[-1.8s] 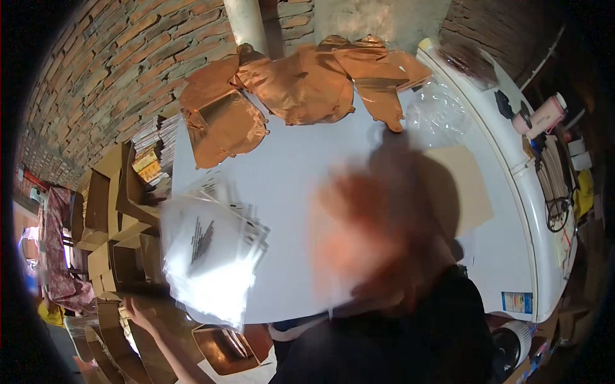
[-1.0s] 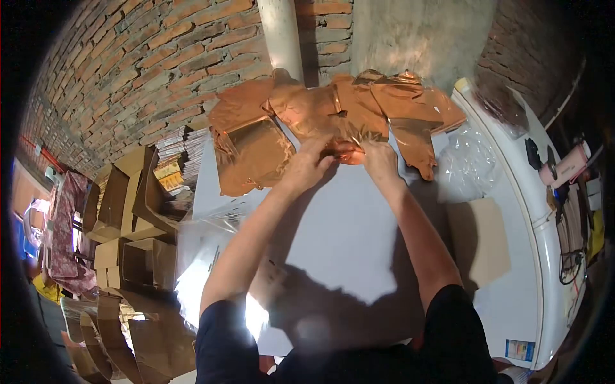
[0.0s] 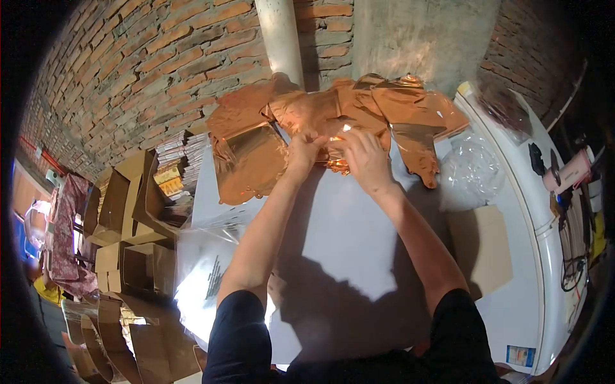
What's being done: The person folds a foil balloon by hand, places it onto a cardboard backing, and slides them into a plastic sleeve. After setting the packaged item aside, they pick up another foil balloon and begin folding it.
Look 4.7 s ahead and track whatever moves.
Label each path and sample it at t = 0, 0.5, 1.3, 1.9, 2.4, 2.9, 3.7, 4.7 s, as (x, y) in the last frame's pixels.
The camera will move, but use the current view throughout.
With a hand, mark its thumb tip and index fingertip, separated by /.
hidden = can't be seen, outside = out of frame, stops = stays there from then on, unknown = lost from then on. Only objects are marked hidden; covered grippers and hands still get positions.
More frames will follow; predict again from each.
copper letter A foil balloon: (329, 117) (320, 120) (337, 107) (358, 159) (393, 258) (371, 292) (352, 269) (343, 293)
stack of clear plastic sleeves: (205, 274) (205, 274) (205, 274) (205, 274) (205, 274) (205, 274) (205, 274) (223, 305)
left hand: (324, 134)/(323, 139) (329, 135)/(321, 141) (312, 109)/(315, 113) (335, 227)/(335, 218) (350, 346)/(354, 339) (362, 355)/(355, 326) (354, 325)/(344, 292) (182, 321)/(175, 306)
right hand: (345, 149)/(347, 132) (333, 166)/(334, 144) (339, 136)/(346, 136) (349, 121)/(329, 110) (358, 146)/(353, 124) (418, 219)/(421, 206) (395, 228)/(403, 214) (301, 260)/(299, 254)

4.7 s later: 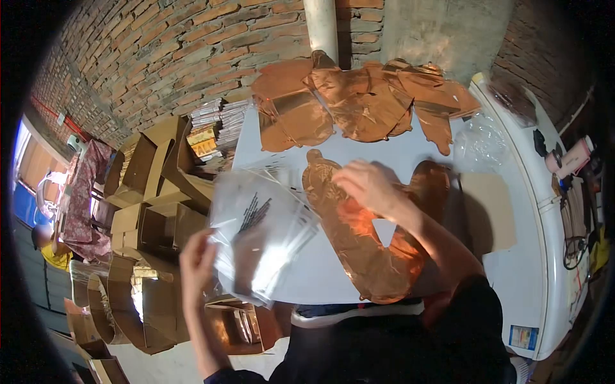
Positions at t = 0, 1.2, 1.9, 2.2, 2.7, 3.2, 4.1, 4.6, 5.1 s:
stack of clear plastic sleeves: (259, 230) (230, 212) stops
left hand: (214, 247)/(211, 231) (307, 136)/(305, 134) (304, 128)/(303, 133) (303, 128)/(304, 134) (301, 125)/(304, 131) (303, 127)/(305, 131) (305, 131)/(304, 131) (302, 129)/(302, 130) (306, 123)/(301, 116)
right hand: (340, 185)/(338, 181) (323, 129)/(326, 129) (314, 121)/(321, 123) (315, 119)/(319, 117) (324, 135)/(326, 134) (318, 123)/(324, 122) (315, 122)/(323, 123) (307, 121)/(308, 113) (312, 80)/(315, 79)

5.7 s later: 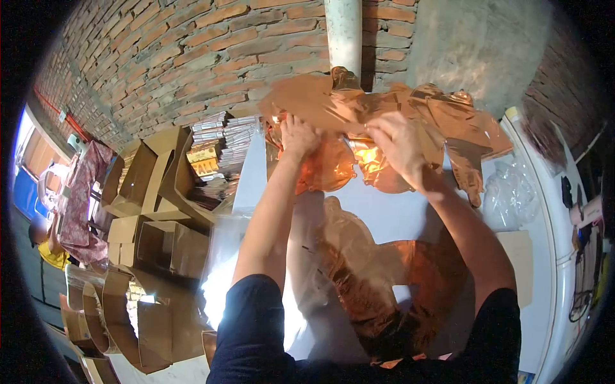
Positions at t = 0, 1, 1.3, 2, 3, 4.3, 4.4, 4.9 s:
broad copper foil balloon: (322, 106) (362, 213) (383, 192) (498, 357) (417, 289) (419, 290) stops
left hand: (321, 128)/(309, 114) (310, 109)/(299, 91) (404, 189)/(406, 155) (552, 310)/(548, 257) (378, 375)/(397, 367) (367, 370)/(373, 350) stops
right hand: (371, 132)/(368, 128) (421, 224)/(418, 221) (426, 180)/(419, 171) (437, 253)/(389, 276) (460, 225)/(459, 222) (392, 359)/(395, 348) (392, 361)/(395, 349) (380, 371)/(394, 341)

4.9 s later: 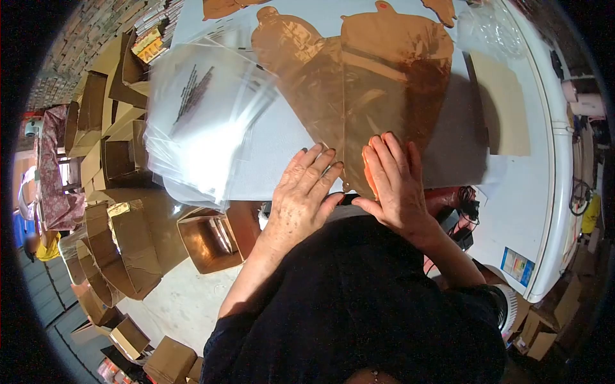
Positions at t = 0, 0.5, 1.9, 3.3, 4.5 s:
broad copper foil balloon: (394, 91) (394, 88) (396, 11) stops
copper foil balloon with long neck: outside outside outside outside (400, 92)
left hand: (339, 198)/(340, 164) (339, 198)/(341, 165) (377, 124)/(374, 84) (380, 125)/(377, 80) (358, 121)/(364, 86)
right hand: (359, 204)/(368, 149) (363, 203)/(365, 153) (382, 53)/(394, 29) outside (348, 174)/(358, 158)

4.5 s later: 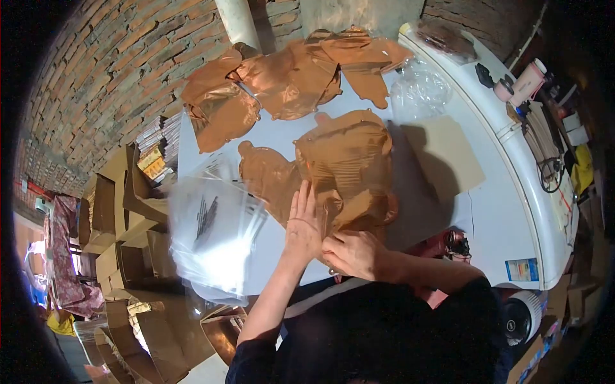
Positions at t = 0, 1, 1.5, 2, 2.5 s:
copper foil balloon with long neck: (354, 187) (340, 219) (345, 210) (346, 193) (339, 192)
left hand: (326, 221)/(324, 195) (331, 227)/(323, 192) (338, 229)/(326, 192) (324, 223)/(318, 191) (311, 209)/(306, 186)
right hand: (326, 260)/(330, 248) (341, 284)/(334, 278) (351, 267)/(345, 261) (365, 258)/(355, 252) (356, 255)/(352, 248)

